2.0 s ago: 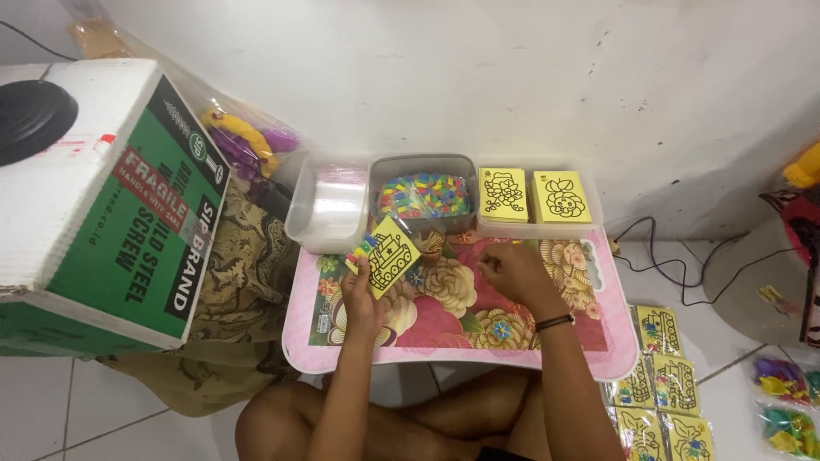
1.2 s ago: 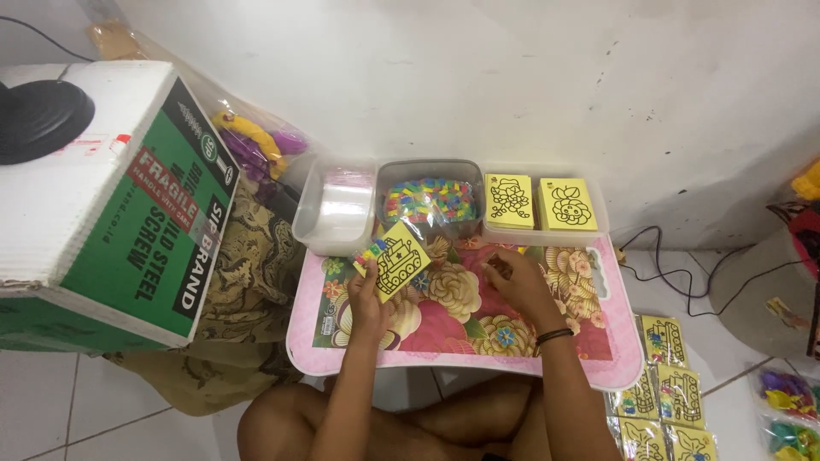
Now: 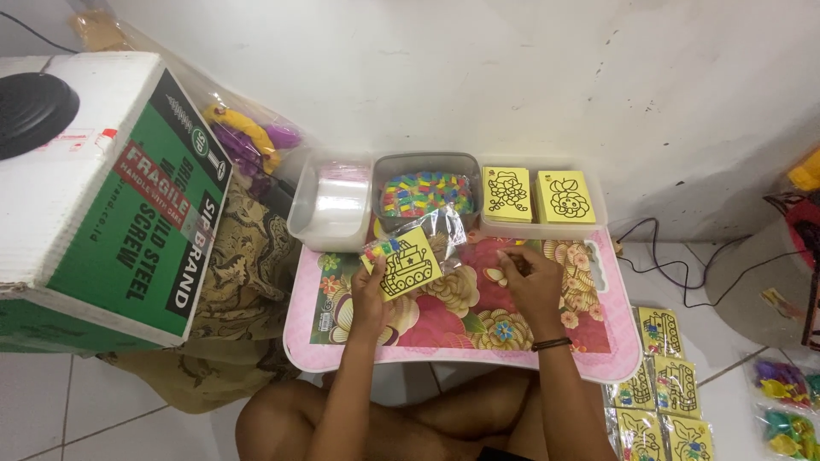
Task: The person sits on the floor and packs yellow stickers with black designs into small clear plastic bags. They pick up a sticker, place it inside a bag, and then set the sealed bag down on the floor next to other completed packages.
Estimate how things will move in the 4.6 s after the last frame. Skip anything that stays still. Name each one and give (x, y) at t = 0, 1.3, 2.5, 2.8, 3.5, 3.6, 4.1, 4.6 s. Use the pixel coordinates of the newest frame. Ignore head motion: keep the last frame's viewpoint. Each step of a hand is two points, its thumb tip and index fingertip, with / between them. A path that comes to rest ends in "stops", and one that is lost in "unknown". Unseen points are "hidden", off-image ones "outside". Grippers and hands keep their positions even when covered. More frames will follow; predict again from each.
yellow tank sticker in clear plastic bag: (405, 264) (420, 275) (429, 282) (429, 283) (427, 283) stops
left hand: (380, 261)/(390, 261) (396, 267)/(405, 274) (425, 284)/(419, 287) (426, 284)/(418, 287) (423, 284)/(417, 287) (423, 285)/(416, 288) (423, 285)/(417, 286) (420, 283)/(413, 283)
right hand: (500, 256)/(498, 254) (462, 273)/(459, 266) (459, 283)/(462, 274) stops

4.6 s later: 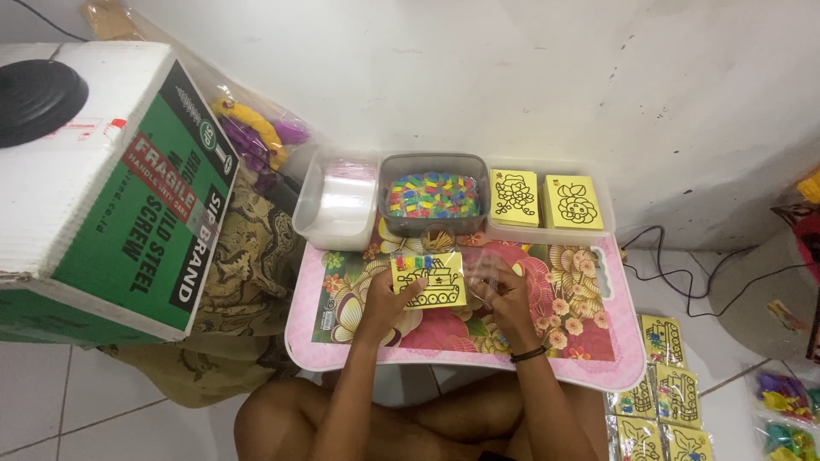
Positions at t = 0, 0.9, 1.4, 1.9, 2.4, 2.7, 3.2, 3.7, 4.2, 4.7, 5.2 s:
yellow tank sticker in clear plastic bag: (429, 279) (430, 280) (431, 280) (430, 280) (434, 289) (433, 288) (435, 281) (454, 294) (445, 282) stops
right hand: (469, 284)/(468, 275) (495, 292)/(468, 293) (484, 301)/(448, 277) (464, 298)/(445, 288) (457, 303)/(446, 279) (456, 299)/(449, 281) (446, 305)/(462, 269) (477, 277)/(504, 235) (470, 284)/(469, 267) stops

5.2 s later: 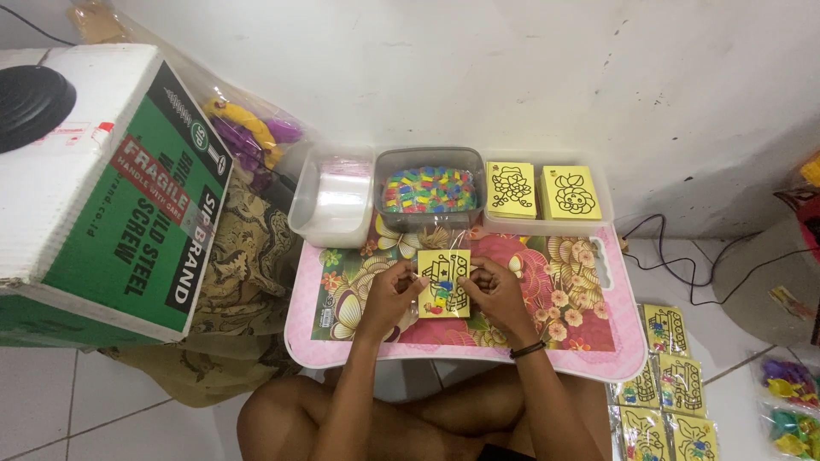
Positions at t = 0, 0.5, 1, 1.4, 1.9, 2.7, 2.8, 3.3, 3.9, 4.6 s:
left hand: (427, 281)/(427, 274) (427, 282)/(426, 275) (425, 284)/(422, 276) (426, 283)/(425, 276) (424, 279)/(423, 268) (426, 279)/(424, 267) (425, 278)/(424, 267) (427, 279)/(426, 268) (423, 280)/(410, 254) (420, 272)/(428, 263)
right hand: (463, 282)/(463, 261) (464, 281)/(461, 261) (464, 283)/(463, 259) (458, 281)/(463, 259) (468, 269)/(465, 266) (465, 272)/(467, 265) (464, 273)/(466, 265) (463, 272)/(464, 265) (471, 269)/(479, 239) (470, 271)/(468, 266)

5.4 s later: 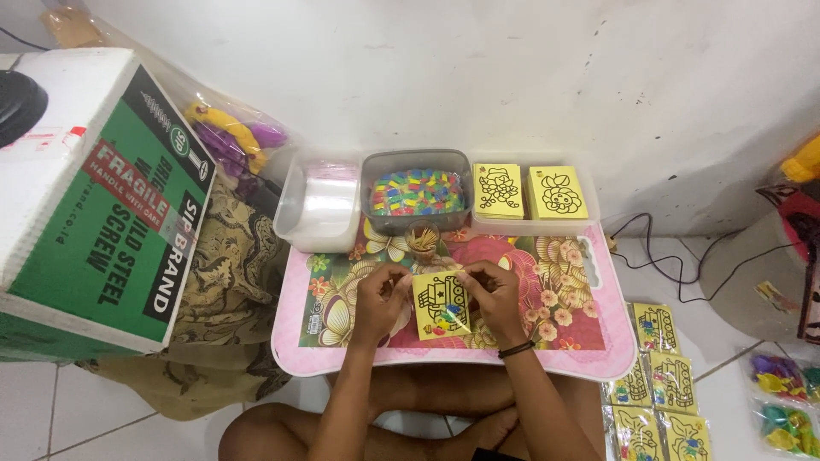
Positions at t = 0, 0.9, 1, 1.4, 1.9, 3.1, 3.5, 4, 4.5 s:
yellow tank sticker in clear plastic bag: (441, 303) (435, 288) (432, 283) (430, 283) (431, 285) (440, 286) (459, 271) (643, 300) (796, 366)
right hand: (460, 276)/(460, 277) (461, 279)/(454, 264) (458, 285)/(451, 265) (456, 285)/(451, 263) (455, 280)/(453, 259) (458, 272)/(465, 241) (480, 259)/(490, 236) (670, 295)/(681, 279) outside

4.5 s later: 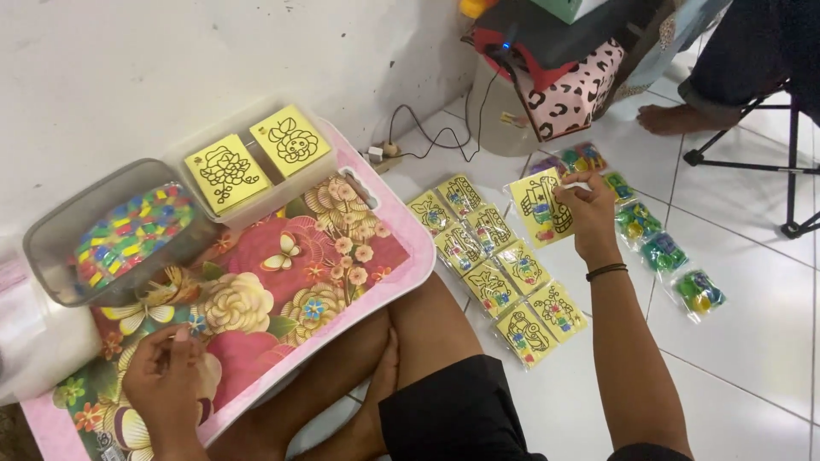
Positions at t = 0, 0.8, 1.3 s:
yellow tank sticker in clear plastic bag: (543, 207) (485, 218) (451, 226)
left hand: (184, 334)/(184, 330) (184, 355)/(185, 351) (185, 357)/(182, 352)
right hand: (558, 193)/(566, 183) (502, 214)/(503, 206) (463, 218)/(461, 215)

